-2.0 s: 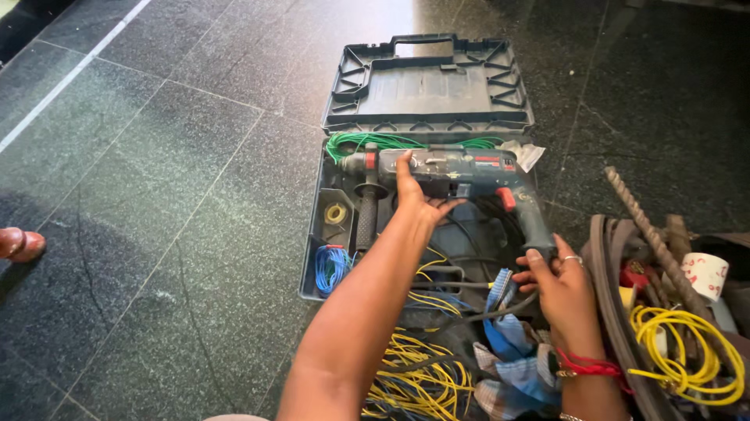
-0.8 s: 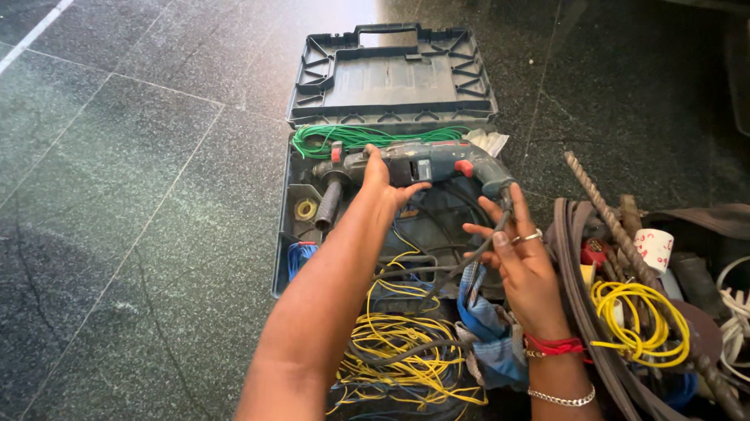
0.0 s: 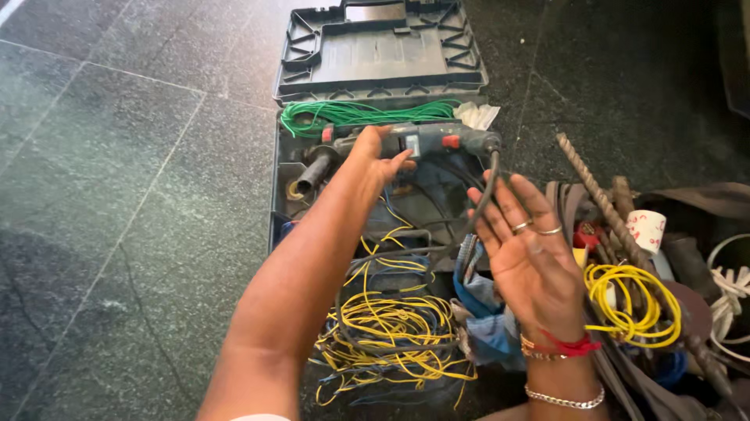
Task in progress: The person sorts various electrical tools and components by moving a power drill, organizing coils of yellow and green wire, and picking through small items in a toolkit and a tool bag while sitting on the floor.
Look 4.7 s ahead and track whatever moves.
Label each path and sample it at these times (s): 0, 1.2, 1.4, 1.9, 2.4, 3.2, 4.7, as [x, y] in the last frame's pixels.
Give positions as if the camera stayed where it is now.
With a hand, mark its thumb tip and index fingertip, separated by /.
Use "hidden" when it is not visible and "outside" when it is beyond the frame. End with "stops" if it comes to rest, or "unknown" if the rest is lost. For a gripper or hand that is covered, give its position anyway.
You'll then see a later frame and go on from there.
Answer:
grey corded power drill: [404, 143] [389, 171] [389, 171] [389, 171] [385, 176] [405, 174] [396, 172]
open grey plastic tool case: [382, 134] [379, 147] [375, 148] [383, 158] [390, 160] stops
left hand: [388, 124]/[398, 137] [370, 303]/[352, 287] [365, 305]/[351, 295] [385, 324]/[351, 305] [324, 193]/[290, 187] [340, 191]/[335, 228] [343, 237]/[324, 228]
right hand: [531, 233]/[514, 179] [440, 297]/[452, 279] [437, 299]/[444, 276] [458, 301]/[464, 305] [478, 334]/[490, 329] [511, 144]/[512, 183] [490, 197]/[518, 191]

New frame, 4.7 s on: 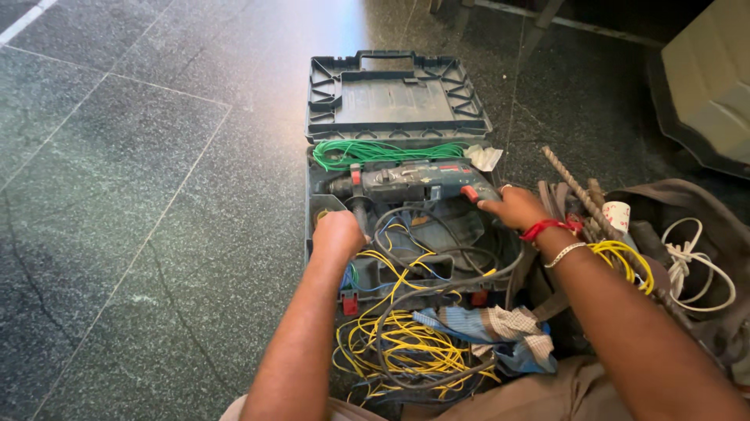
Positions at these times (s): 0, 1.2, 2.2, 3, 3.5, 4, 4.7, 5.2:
left hand: [365, 237]/[347, 231] [369, 241]/[368, 242] [374, 239]/[372, 240] [406, 244]/[378, 245] [414, 218]/[389, 187] [384, 264]/[364, 231] [385, 263]/[391, 247] [402, 258]/[401, 244]
right hand: [481, 206]/[501, 201] [483, 219]/[498, 190] [483, 236]/[489, 222] [465, 233]/[465, 234] [470, 214]/[471, 216] [444, 236]/[440, 222] [444, 234]/[443, 214] [445, 246]/[452, 209]

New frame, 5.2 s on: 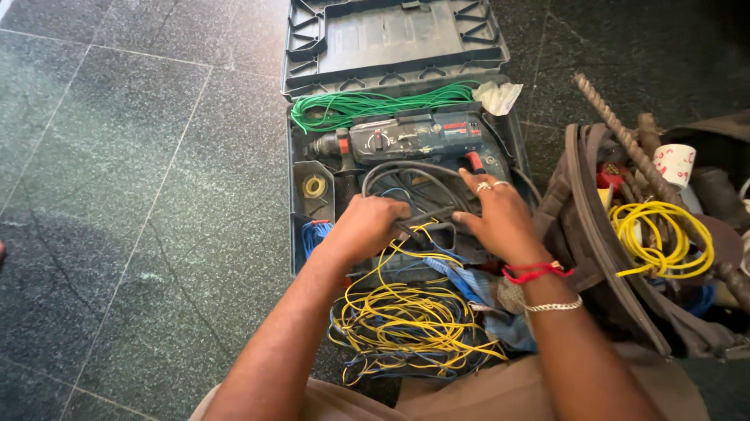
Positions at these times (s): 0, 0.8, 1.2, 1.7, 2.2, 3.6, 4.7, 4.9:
left hand: [402, 236]/[401, 219] [404, 224]/[396, 215] [420, 221]/[408, 215] [390, 187]/[387, 182] [380, 216]/[391, 190] [394, 226]/[375, 211] [375, 233]/[373, 225] [373, 233]/[369, 225]
right hand: [457, 217]/[464, 170] [445, 281]/[430, 267] [431, 242]/[435, 229] [440, 204]/[446, 202] [447, 199]/[454, 200] [460, 220]/[466, 195] [421, 267]/[422, 257] [446, 251]/[448, 248]

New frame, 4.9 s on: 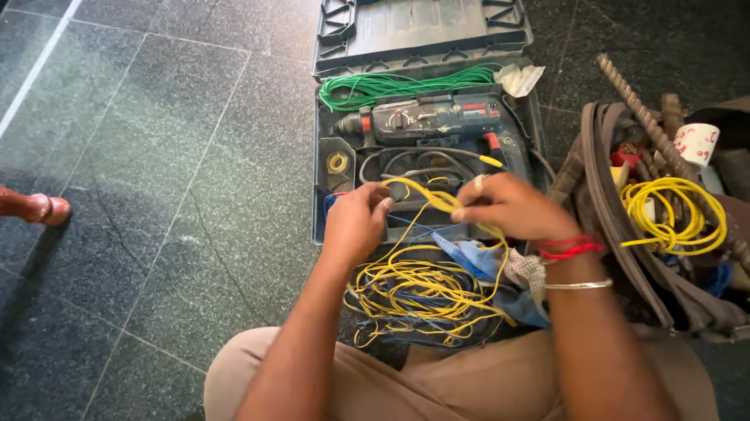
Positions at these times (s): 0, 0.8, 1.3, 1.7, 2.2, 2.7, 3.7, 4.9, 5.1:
tangle of yellow and blue wire: [422, 295] [425, 304] [420, 300] [430, 300] [438, 301] [427, 292] [429, 165] stops
left hand: [389, 202]/[386, 195] [391, 181]/[390, 169] [373, 171]/[363, 160] [409, 217]/[423, 183] [409, 226]/[424, 186] [421, 206]/[432, 182] [404, 216]/[395, 202] [416, 190]/[399, 157] [419, 190]/[399, 156]
right hand: [457, 221]/[460, 220] [467, 208]/[475, 207] [446, 192]/[436, 178] [443, 201]/[430, 190] [420, 332]/[396, 274] [440, 319]/[423, 279] [428, 176]/[412, 140] [457, 171]/[462, 134] [459, 176]/[463, 136]

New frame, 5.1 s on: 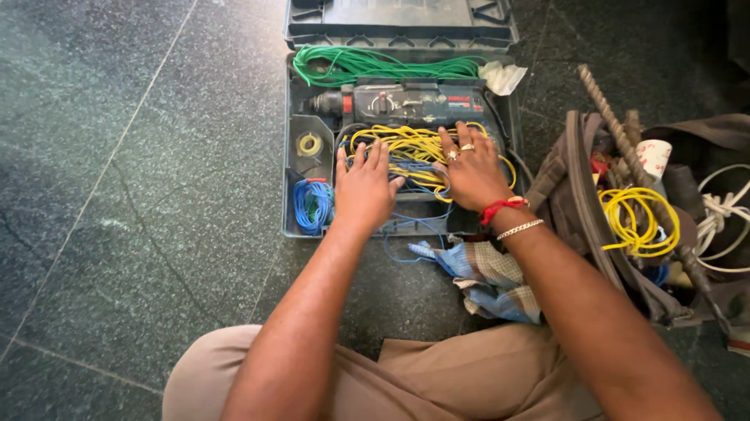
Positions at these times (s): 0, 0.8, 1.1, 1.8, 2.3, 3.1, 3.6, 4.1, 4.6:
tangle of yellow and blue wire: [412, 157] [430, 161] [431, 159] [432, 147] [433, 151] [414, 152] [426, 143] [422, 145] [420, 148]
blue checked cloth: [486, 276] [491, 284] [471, 297] [467, 291] stops
long masonry drill bit: [642, 175] [642, 175] [642, 175] [642, 175] [642, 175] [642, 175] [645, 146] [731, 110] [388, 116]
left hand: [400, 177]/[381, 140] [420, 239]/[433, 158] [411, 196]/[431, 155] [410, 142]/[405, 112] [422, 182]/[414, 143] [429, 188]/[411, 141] [459, 199]/[460, 151] [431, 183]/[422, 138] [428, 187]/[415, 149]
right hand: [436, 166]/[443, 128] [514, 291]/[513, 291] [489, 290]/[488, 285] [437, 148]/[442, 148] [422, 156]/[424, 151] [437, 170]/[444, 113] [653, 218]/[667, 204] [691, 204]/[700, 202] [429, 151]/[429, 135]

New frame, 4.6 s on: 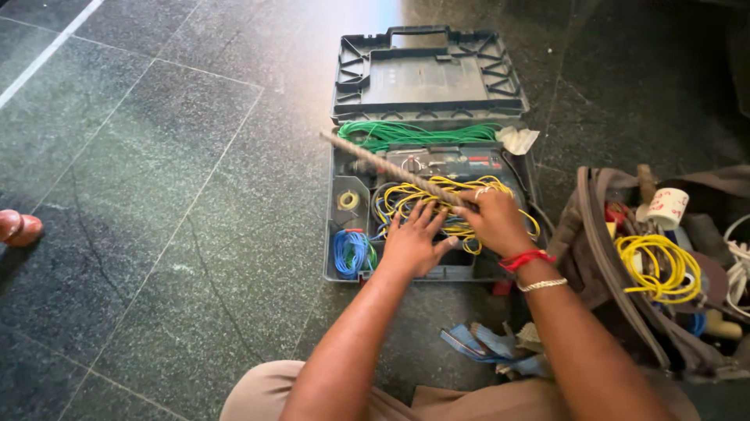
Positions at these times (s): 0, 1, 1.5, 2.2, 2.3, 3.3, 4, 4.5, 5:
long masonry drill bit: [416, 181] [414, 192] [421, 189] [422, 191] [421, 188] [422, 194] [449, 200] stops
left hand: [456, 242]/[443, 207] [437, 223]/[425, 209] [409, 206]/[390, 174] [409, 205]/[386, 171] [408, 206]/[386, 173] [396, 196]/[384, 174] [436, 248]/[437, 206] [508, 299]/[501, 271] [510, 283]/[507, 266]
right hand: [455, 209]/[454, 195] [454, 215]/[463, 216] [459, 218]/[468, 218] [456, 216]/[465, 217] [458, 216]/[469, 218] [472, 227]/[463, 219] [522, 266]/[525, 260] [493, 296]/[495, 283] [524, 310]/[531, 284]

